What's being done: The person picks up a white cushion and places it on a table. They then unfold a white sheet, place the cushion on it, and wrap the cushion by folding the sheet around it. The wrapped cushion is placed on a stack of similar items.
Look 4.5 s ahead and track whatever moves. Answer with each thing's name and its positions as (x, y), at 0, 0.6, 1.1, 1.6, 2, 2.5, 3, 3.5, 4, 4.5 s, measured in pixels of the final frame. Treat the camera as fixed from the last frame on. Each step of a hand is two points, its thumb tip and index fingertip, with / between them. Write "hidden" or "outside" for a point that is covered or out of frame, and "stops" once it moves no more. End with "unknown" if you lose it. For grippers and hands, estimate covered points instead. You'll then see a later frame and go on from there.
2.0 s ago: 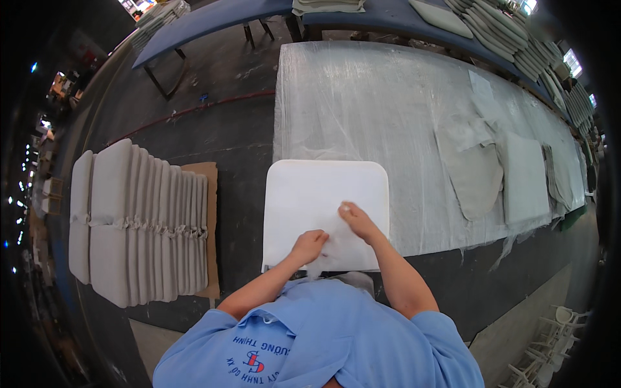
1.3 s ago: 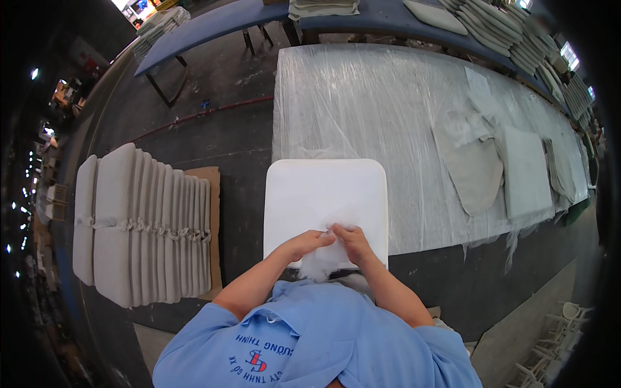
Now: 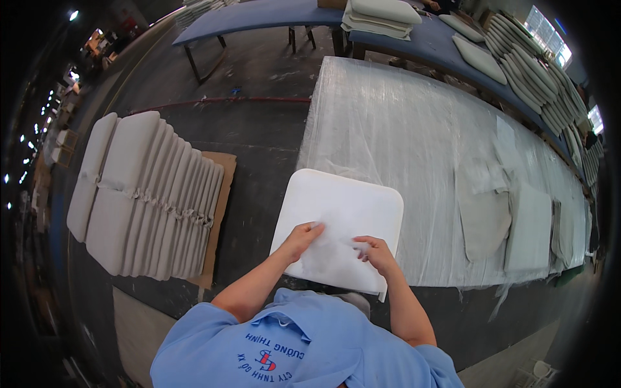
white batting scrap: (332, 247) (301, 220) (297, 207) (302, 216) (301, 214) (301, 218) (296, 214) (318, 215) (338, 221) (378, 215)
small white batting tuft: hidden hidden (295, 171) (305, 181) (313, 176) (306, 158) (301, 183) stops
left hand: (324, 226)/(328, 228) (290, 203)/(290, 205) (295, 221)/(300, 222) (300, 187)/(304, 187) (298, 193)/(301, 190) (296, 196)/(299, 193) (288, 179)/(293, 180) (314, 218)/(316, 221) (337, 238)/(336, 239) (356, 246)/(356, 249)
right hand: (359, 245)/(357, 236) (315, 194)/(322, 202) (301, 177)/(306, 185) (310, 187)/(319, 190) (309, 171)/(305, 175) (305, 153)/(298, 153) (309, 179)/(304, 173) (345, 194)/(348, 185) (351, 204)/(343, 205) (385, 208)/(386, 208)

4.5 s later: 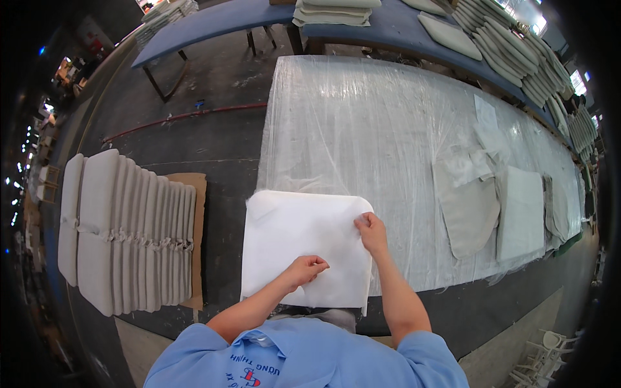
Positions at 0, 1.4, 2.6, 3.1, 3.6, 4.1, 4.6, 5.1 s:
white batting scrap: (349, 228) (362, 214) (362, 192) (383, 214) (359, 237) (344, 255) (437, 228) (474, 192)
left hand: (327, 266)/(328, 268) (356, 225)/(354, 202) (364, 218)/(354, 201) (361, 211)/(353, 193) (322, 232)/(322, 213) (322, 256)/(323, 240) (347, 200)/(339, 182) (355, 207)/(343, 190)
right hand: (355, 220)/(357, 219) (378, 208)/(372, 214) (369, 195)/(373, 196) (384, 219)/(385, 218) (375, 228)/(369, 225) (353, 261)/(350, 257) (444, 225)/(444, 222) (482, 192)/(491, 188)

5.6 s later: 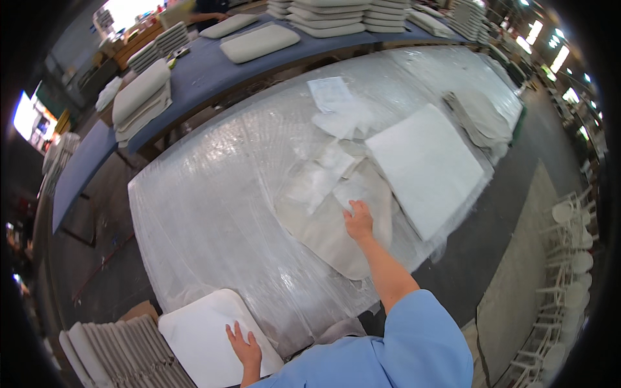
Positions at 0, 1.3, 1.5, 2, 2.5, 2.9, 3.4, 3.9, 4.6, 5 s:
large white batting sheet: (427, 168) (431, 159) (427, 148) (484, 136) (513, 285) (481, 382) outside outside (220, 344) (224, 344)
left hand: (250, 334)/(235, 322) (284, 324)/(279, 316) (288, 326)/(284, 319) (286, 325)/(286, 317) (366, 303)/(382, 300) (415, 325)/(410, 309) (454, 365)/(446, 359) (405, 371)/(400, 362) (164, 341)/(170, 333) (169, 339)/(171, 332)
right hand: (344, 212)/(351, 202) (454, 195)/(455, 196) (470, 158)/(468, 158) (552, 138)/(551, 132) unknown

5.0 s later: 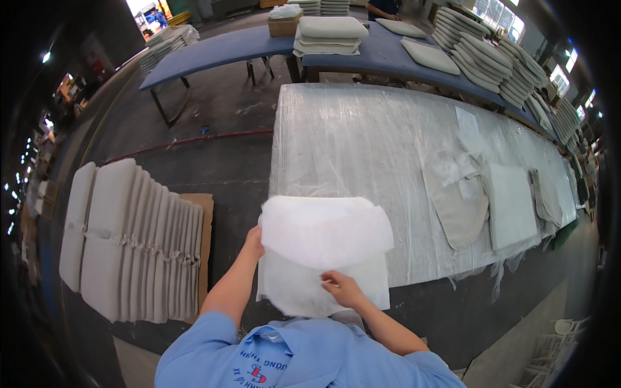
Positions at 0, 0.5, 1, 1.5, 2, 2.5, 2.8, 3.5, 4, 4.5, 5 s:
large white batting sheet: (325, 252) (326, 257) (319, 253) (309, 226) (313, 216) (316, 230) stops
left hand: (270, 220)/(275, 215) (271, 250)/(292, 233) (259, 227)/(266, 225) (265, 190)/(267, 187) (255, 191)/(251, 192) (262, 256)/(263, 257) (262, 255)/(263, 254) (261, 253)/(263, 252) (273, 256)/(276, 258) (277, 260)/(278, 265) (264, 252)/(262, 255)
right hand: (323, 283)/(323, 276) (382, 236)/(391, 232) (401, 208)/(398, 208) (379, 161)/(379, 162) (370, 158)/(364, 163) (375, 259)/(380, 265) (371, 267)/(376, 270) (379, 255)/(387, 254) (372, 263)/(373, 269) (377, 261)/(376, 267) (382, 258)/(384, 266)

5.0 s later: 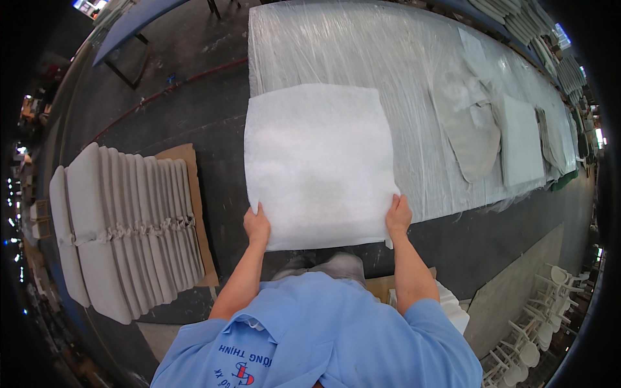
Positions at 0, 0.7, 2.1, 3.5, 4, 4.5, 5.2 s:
left hand: (259, 202)/(257, 204) (248, 204)/(246, 204) (268, 169)/(266, 169) (257, 170)/(255, 173) (246, 129)/(249, 145) (235, 112)/(232, 117) (225, 112)/(223, 119)
right hand: (395, 193)/(397, 201) (398, 193)/(398, 200) (376, 166)/(377, 154) (391, 145)/(393, 154) (385, 116)/(389, 134) (371, 98)/(374, 103) (388, 102)/(391, 111)

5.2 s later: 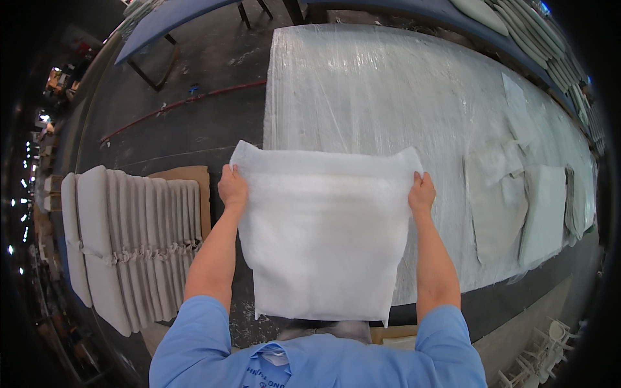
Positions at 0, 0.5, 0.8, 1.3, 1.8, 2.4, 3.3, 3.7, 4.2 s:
left hand: (235, 164)/(233, 169) (236, 193)/(235, 191) (262, 244)/(260, 237) (268, 246)/(269, 244) (255, 240)/(256, 237) (266, 272)/(274, 267) (264, 284)/(270, 282) (248, 271)/(254, 272) (257, 269)/(264, 268)
right hand: (417, 172)/(418, 182) (428, 197)/(425, 199) (391, 257)/(396, 261) (395, 245)/(394, 246) (403, 244)/(404, 244) (388, 279)/(388, 273) (396, 283)/(397, 288) (407, 280)/(406, 285) (399, 279)/(400, 281)

